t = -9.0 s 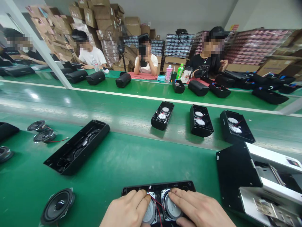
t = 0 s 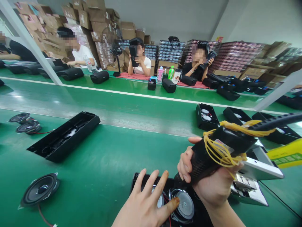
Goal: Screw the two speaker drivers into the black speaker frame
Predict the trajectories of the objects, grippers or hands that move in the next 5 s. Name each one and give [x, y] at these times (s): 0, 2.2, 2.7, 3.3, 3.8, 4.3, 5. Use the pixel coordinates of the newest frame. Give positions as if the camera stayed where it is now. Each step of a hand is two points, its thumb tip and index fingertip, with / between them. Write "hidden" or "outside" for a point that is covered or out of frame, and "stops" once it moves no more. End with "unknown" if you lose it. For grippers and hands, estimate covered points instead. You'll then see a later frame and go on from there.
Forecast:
black electric screwdriver with yellow bands: [212, 153] outside outside outside [240, 163] [226, 161] [218, 174]
black speaker frame: [169, 202] hidden hidden [182, 206] [179, 213] stops
round silver speaker driver: [157, 199] hidden hidden [165, 205] stops
round silver speaker driver: [183, 205] hidden hidden [195, 212] [195, 213] [195, 215] [193, 216]

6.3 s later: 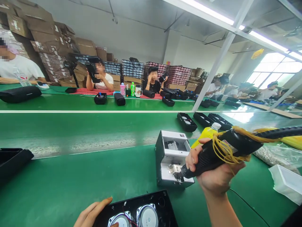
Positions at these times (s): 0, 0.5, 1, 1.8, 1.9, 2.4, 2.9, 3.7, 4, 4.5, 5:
black electric screwdriver with yellow bands: [219, 153] [219, 158] [198, 163] [128, 171] [128, 172] [127, 176] [126, 181] [125, 181] [125, 182] [126, 183] [123, 185]
right hand: [254, 162]/[201, 143] [261, 174]/[200, 144] [271, 166]/[190, 137] [144, 176]/[116, 163] [146, 176]/[117, 163] [147, 181]/[114, 167] [145, 188]/[112, 172] [141, 185]/[112, 170] [142, 189]/[113, 170] [142, 192]/[116, 169] [137, 197]/[113, 171]

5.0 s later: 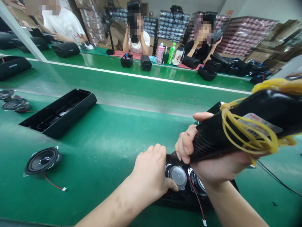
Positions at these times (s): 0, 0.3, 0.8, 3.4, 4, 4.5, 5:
black electric screwdriver with yellow bands: [231, 131] [230, 130] [216, 138] outside hidden hidden hidden
black speaker frame: [191, 185] [191, 185] [192, 186] hidden [181, 171] stops
round silver speaker driver: [199, 183] [198, 184] hidden hidden [195, 175] stops
right hand: [293, 146]/[196, 117] [288, 148]/[196, 119] [247, 148]/[181, 134] unknown

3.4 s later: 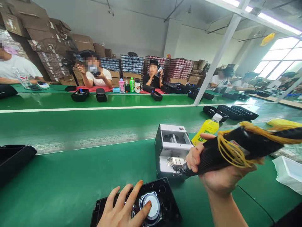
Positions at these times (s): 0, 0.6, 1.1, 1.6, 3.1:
black speaker frame: hidden [136, 210] [136, 210] [136, 210] [136, 218]
right hand: [270, 165]/[200, 136] [273, 159]/[205, 137] [272, 159]/[204, 137] [285, 169]/[208, 140] unknown

